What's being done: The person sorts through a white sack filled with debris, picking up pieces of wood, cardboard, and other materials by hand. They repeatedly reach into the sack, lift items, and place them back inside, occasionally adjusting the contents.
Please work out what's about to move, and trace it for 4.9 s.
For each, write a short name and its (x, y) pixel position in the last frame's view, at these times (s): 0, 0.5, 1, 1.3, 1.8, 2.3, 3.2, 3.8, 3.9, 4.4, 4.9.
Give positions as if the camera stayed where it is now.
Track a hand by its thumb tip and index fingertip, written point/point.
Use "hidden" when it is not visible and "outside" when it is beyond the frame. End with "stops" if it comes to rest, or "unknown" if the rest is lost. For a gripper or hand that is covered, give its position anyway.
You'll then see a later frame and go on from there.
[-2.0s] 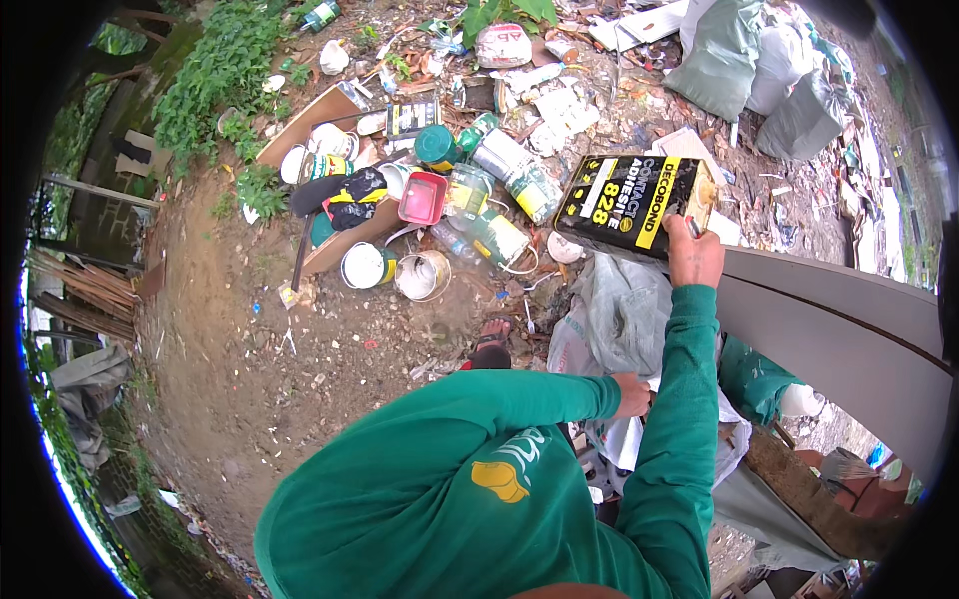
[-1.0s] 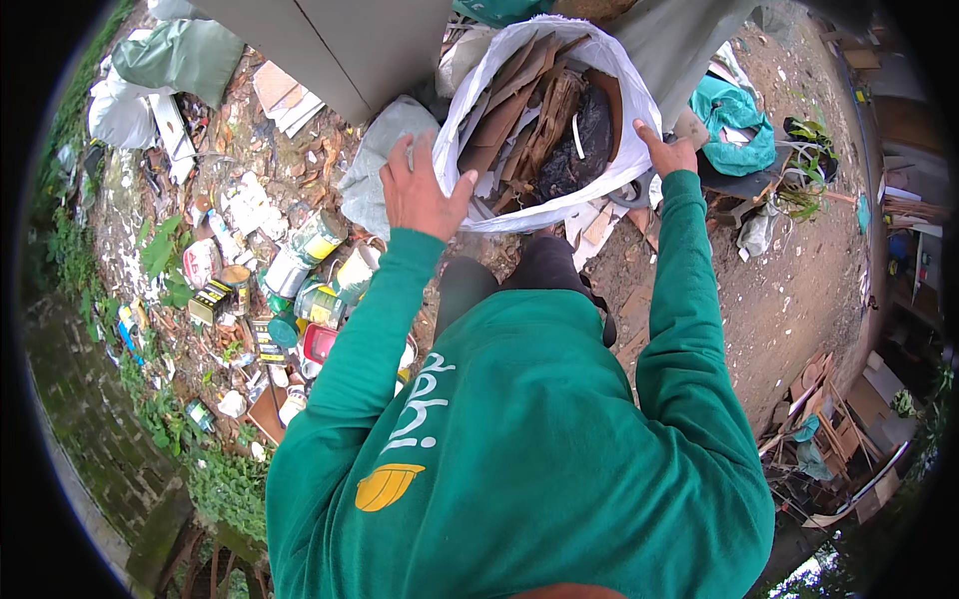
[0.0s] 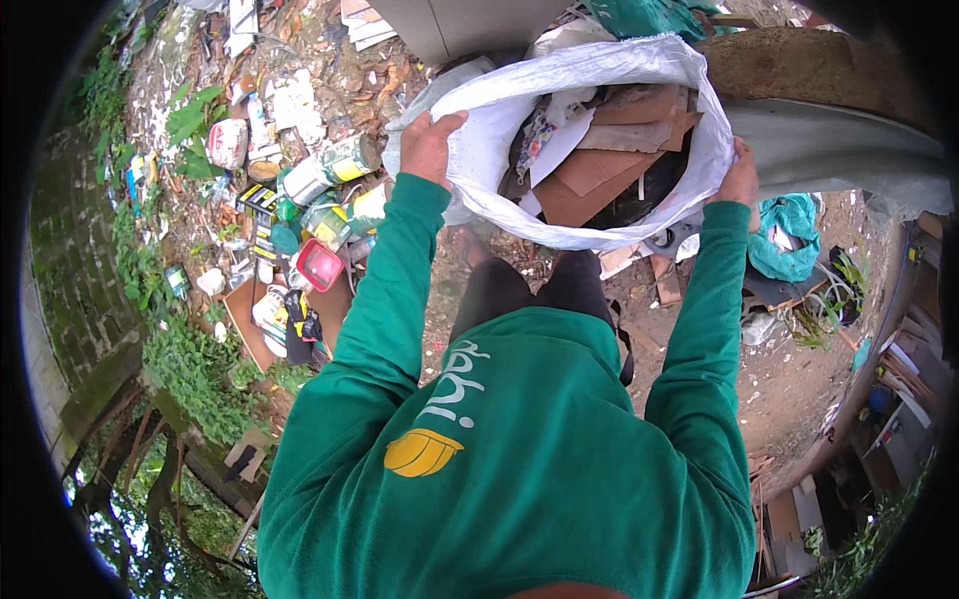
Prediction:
white woven sack: (577, 144) (578, 153) (576, 159) (582, 167) (578, 171) (575, 173) (567, 179) (556, 174) (559, 173) (564, 188) (565, 179)
brown cardboard pieces: (614, 153) (593, 167) (607, 162) (625, 166) (628, 143) (650, 138) (658, 164) (658, 179) (662, 182) (657, 176) (649, 174)
left hand: (453, 111)/(453, 105) (460, 127)/(447, 123) (454, 138)/(434, 136) (466, 139)/(447, 139) (460, 137)/(442, 133) (447, 124)/(432, 122) (458, 141)/(442, 135) (447, 142)/(430, 139) (445, 147)/(428, 144) (439, 158)/(420, 163) (439, 128)/(416, 142)
right hand: (737, 144)/(727, 141) (623, 192)/(559, 148) (644, 175)/(609, 169) (645, 202)/(614, 183) (537, 194)/(519, 158) (539, 185)/(542, 176) (546, 224)/(553, 211) (518, 199)/(525, 198) (529, 188)/(535, 187) (555, 159)/(558, 155) (562, 155)/(560, 154)

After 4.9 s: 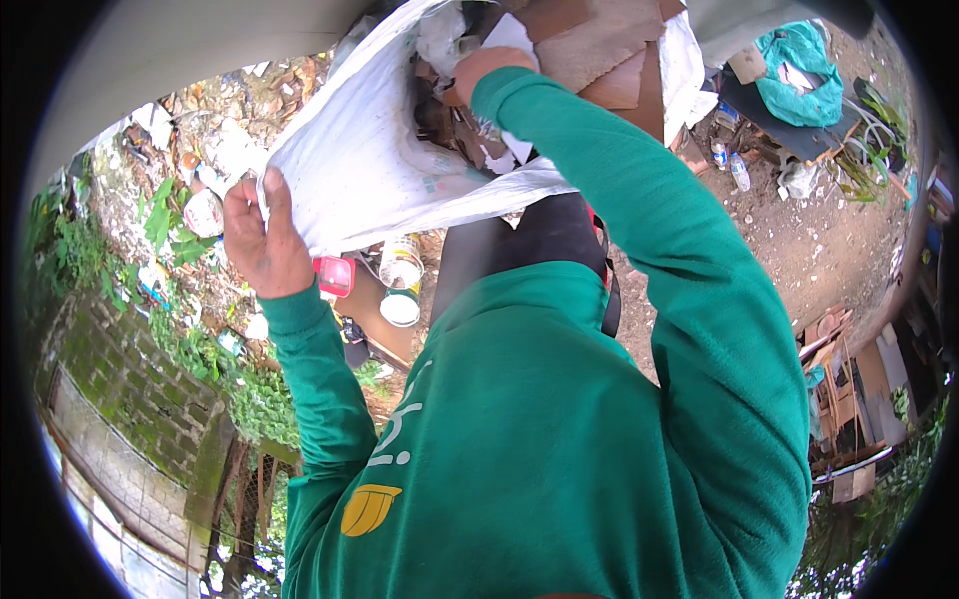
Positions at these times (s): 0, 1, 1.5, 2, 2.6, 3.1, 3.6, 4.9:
white woven sack: (457, 123) (478, 98) (498, 76) (519, 83) (510, 62) (489, 46) (478, 75) (536, 93)
brown cardboard pieces: (599, 52) (585, 76) (509, 82) (503, 48) (550, 108) (521, 23) outside outside
rotten wood pieces: hidden hidden (595, 93) (595, 93) (595, 93) (572, 47) (449, 3) (491, 27)
left hand: (275, 169)/(266, 194) (328, 148)/(272, 132) (368, 168)/(338, 149) (369, 222)/(367, 204) (484, 212)/(469, 166) (524, 128)/(535, 118) (409, 77)/(431, 39) (445, 92)/(452, 77)
right hand: (475, 78)/(478, 75) (702, 137)/(707, 135) (495, 114)/(509, 127) (398, 107)/(411, 104) (500, 144)/(515, 147) (460, 124)/(464, 99) (478, 183)/(495, 174) (678, 169)/(678, 165)

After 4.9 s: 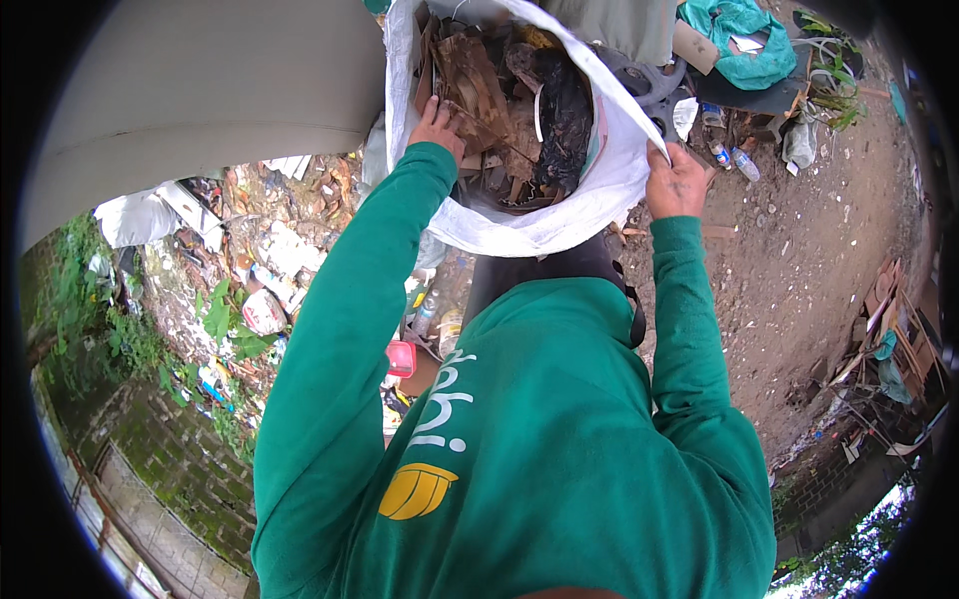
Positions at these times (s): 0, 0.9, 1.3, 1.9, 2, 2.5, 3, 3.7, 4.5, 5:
white woven sack: (521, 127) (550, 149) (554, 133) (553, 136) (553, 134) (539, 118) (539, 105) (522, 147) (529, 143) (516, 127)
brown cardboard pieces: (433, 72) (455, 108) (455, 109) (459, 109) (459, 104) (461, 97) stops
rotten wood pieces: (475, 90) (497, 114) (497, 121) (503, 108) stops
black plastic bag: (562, 120) (567, 96) (584, 100) (577, 101) (575, 98) (554, 122) stops
left hand: (456, 151)/(460, 141) (495, 171)/(492, 155) (490, 182)/(493, 163) (499, 190)/(503, 167) (498, 191)/(499, 175) (560, 216)/(553, 193) (561, 188)/(551, 182) (508, 173)/(502, 173) (527, 188)/(517, 179) (385, 183)/(380, 183)
right hand: (651, 146)/(653, 145) (574, 176)/(561, 151) (626, 121)/(631, 122) (584, 135)/(623, 116) (572, 136)/(600, 127) (537, 132)/(547, 110) (616, 167)/(628, 190) (625, 207)/(626, 230) (643, 196)/(637, 215) (526, 162)/(571, 146)

